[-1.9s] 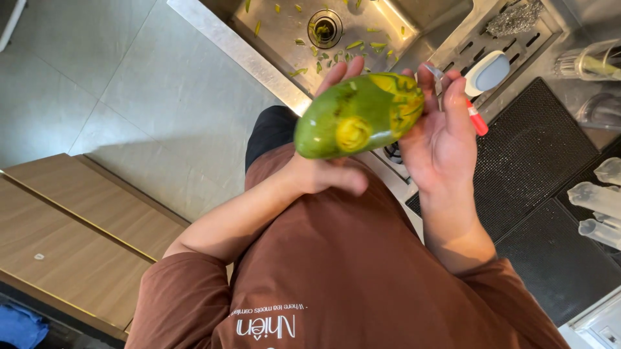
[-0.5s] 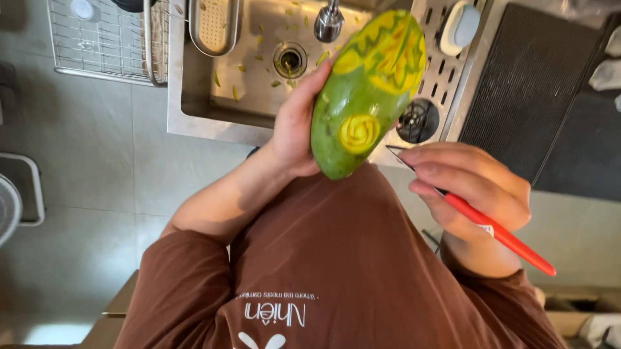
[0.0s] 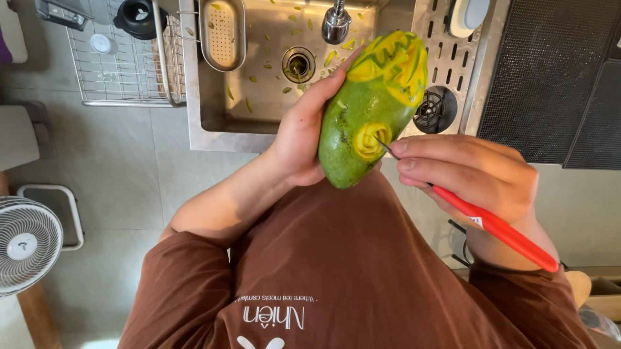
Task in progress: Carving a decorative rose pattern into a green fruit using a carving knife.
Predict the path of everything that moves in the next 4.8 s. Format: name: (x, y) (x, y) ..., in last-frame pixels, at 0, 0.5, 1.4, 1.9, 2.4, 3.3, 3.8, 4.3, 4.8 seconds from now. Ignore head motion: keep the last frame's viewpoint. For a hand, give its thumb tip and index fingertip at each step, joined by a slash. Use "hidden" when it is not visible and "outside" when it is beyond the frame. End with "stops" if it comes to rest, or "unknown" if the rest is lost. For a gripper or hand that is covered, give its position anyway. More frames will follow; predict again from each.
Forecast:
carved green mango: (373, 107) (376, 110) (379, 111) (381, 110) (383, 110) (383, 110) (377, 107) (381, 118) (382, 121)
red-handled carving knife: (468, 208) (470, 214) (453, 224) (453, 228) (456, 230) (466, 221) (518, 169) (505, 214) (496, 203)
left hand: (338, 76)/(375, 50) (343, 76)/(378, 50) (344, 82)/(378, 50) (345, 83)/(382, 51) (346, 81)/(380, 49) (352, 76)/(393, 55) (344, 74)/(394, 74) (348, 87)/(382, 60) (352, 90)/(385, 63)
right hand: (396, 170)/(404, 166) (411, 182)/(401, 176) (403, 189)/(391, 171) (405, 191)/(395, 173) (407, 192)/(398, 175) (413, 186)/(415, 179) (474, 126)/(484, 121) (419, 192)/(423, 181) (415, 188)/(418, 178)

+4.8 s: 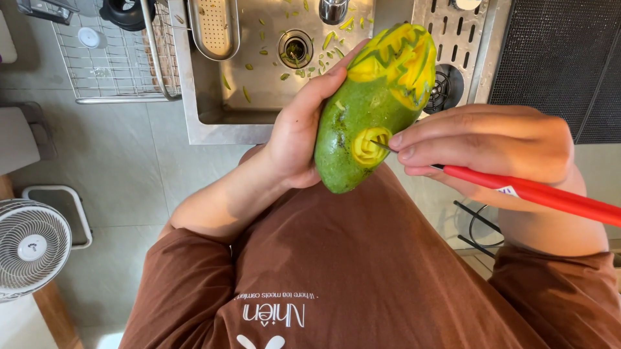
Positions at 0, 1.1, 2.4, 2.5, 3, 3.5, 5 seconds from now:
carved green mango: (375, 107) (376, 105) (363, 90) (362, 89) (357, 85) (354, 80) (379, 87)
red-handled carving knife: (495, 182) (489, 186) (482, 181) (482, 184) (478, 192) (472, 196) (477, 219)
left hand: (338, 76)/(375, 46) (339, 76)/(373, 42) (315, 77)/(346, 21) (314, 77)/(343, 22) (307, 85)/(332, 23) (299, 82)/(331, 40) (330, 72)/(366, 13)
right hand: (409, 172)/(410, 162) (403, 157)/(398, 156) (391, 147)/(393, 138) (389, 146)/(391, 138) (388, 151)/(393, 141) (386, 147)/(392, 140) (412, 194)/(399, 177)

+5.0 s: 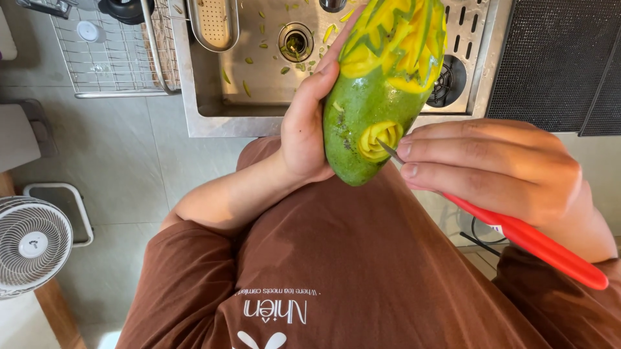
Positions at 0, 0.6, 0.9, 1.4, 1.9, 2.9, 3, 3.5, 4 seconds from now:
carved green mango: (384, 85) (388, 88) (385, 88) (378, 88) (370, 88) (368, 89) (364, 86) (366, 82) (370, 84)
red-handled carving knife: (488, 216) (483, 215) (478, 218) (471, 218) (474, 218) (473, 226) (500, 223) (455, 155) (439, 152)
left hand: (335, 70)/(370, 11) (335, 75)/(373, 18) (335, 74)/(373, 19) (321, 81)/(349, 26) (311, 85)/(338, 33) (310, 88)/(335, 37) (313, 89)/(335, 23) (329, 78)/(336, 21) (337, 84)/(340, 24)
right hand: (420, 192)/(407, 175) (415, 189)/(399, 170) (412, 191)/(395, 171) (398, 186)/(391, 170) (398, 184)/(392, 169) (416, 209)/(417, 193) (435, 192)/(447, 182) (388, 141)/(409, 132) (392, 140)/(394, 138)

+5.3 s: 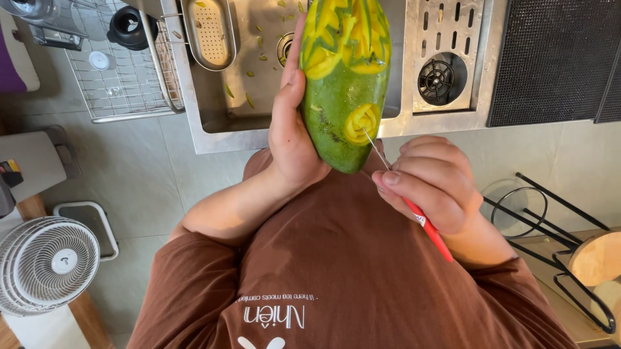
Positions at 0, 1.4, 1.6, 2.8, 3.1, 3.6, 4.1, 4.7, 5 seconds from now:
carved green mango: (345, 78) (336, 72) (335, 66) (334, 71) (338, 70) (328, 69) (339, 74) (344, 79) (345, 80)
red-handled carving knife: (410, 203) (476, 159) (469, 142) (504, 107) (496, 138) (493, 105) (410, 197) (403, 193) (409, 196)
left hand: (300, 75)/(313, 15) (269, 67)/(343, 39) (275, 65)/(332, 33) (271, 66)/(334, 36) (278, 60)/(338, 33) (273, 65)/(328, 40) (279, 60)/(342, 35) (284, 63)/(344, 40) (283, 64)/(343, 42)
right hand: (375, 171)/(389, 177) (468, 164)/(466, 136) (487, 147)/(474, 131) (510, 103)/(502, 72) (499, 142)/(484, 113) (487, 99)/(492, 69) (377, 181)/(385, 174) (375, 175)/(378, 170) (375, 177)/(378, 169)

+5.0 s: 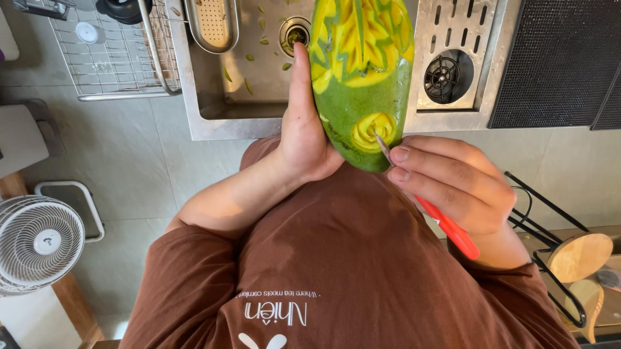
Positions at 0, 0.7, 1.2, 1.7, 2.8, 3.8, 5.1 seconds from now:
carved green mango: (362, 75) (359, 72) (352, 70) (350, 67) (351, 58) (340, 69) (338, 50)
red-handled carving knife: (421, 200) (440, 206) (430, 209) (467, 210) (507, 130) (491, 109) (500, 138)
left hand: (299, 53)/(363, 33) (297, 56)/(359, 30) (289, 56)/(351, 25) (289, 56)/(345, 25) (294, 47)/(351, 22) (306, 44)/(368, 20) (283, 41)/(348, 17)
right hand: (387, 178)/(391, 170) (398, 167)/(408, 170) (400, 170)/(408, 174) (429, 178)/(448, 180) (496, 114)/(490, 95) (488, 100)/(480, 87) (493, 138)/(504, 115)

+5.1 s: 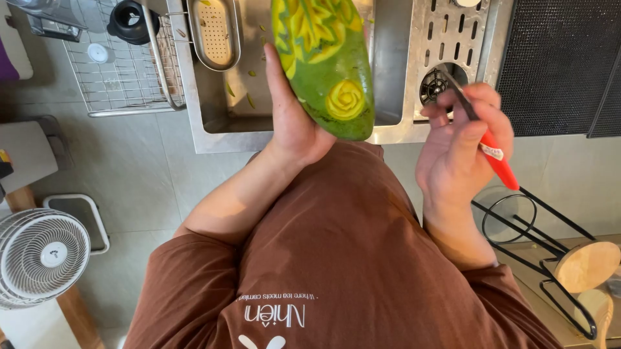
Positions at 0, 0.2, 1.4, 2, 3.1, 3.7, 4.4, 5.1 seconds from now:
carved green mango: (322, 56) (334, 62) (341, 43) (317, 26) (343, 35) (338, 50) (343, 47) (340, 62)
red-handled carving knife: (479, 131) (490, 153) (416, 129) (410, 101) (412, 104) (506, 97) (520, 114) (445, 187)
left hand: (270, 50)/(329, 25) (280, 50)/(339, 29) (257, 50)/outside (246, 33)/outside (271, 33)/outside (270, 28)/(370, 16) (284, 17)/(372, 15) (266, 30)/(370, 13)
right hand: (473, 131)/(482, 109) (479, 125)/(493, 83) (346, 143)/(414, 63) (365, 98)/(389, 92) (382, 85)/(386, 88) (517, 69)/(475, 52) (512, 114)/(520, 82) (399, 164)/(416, 153)

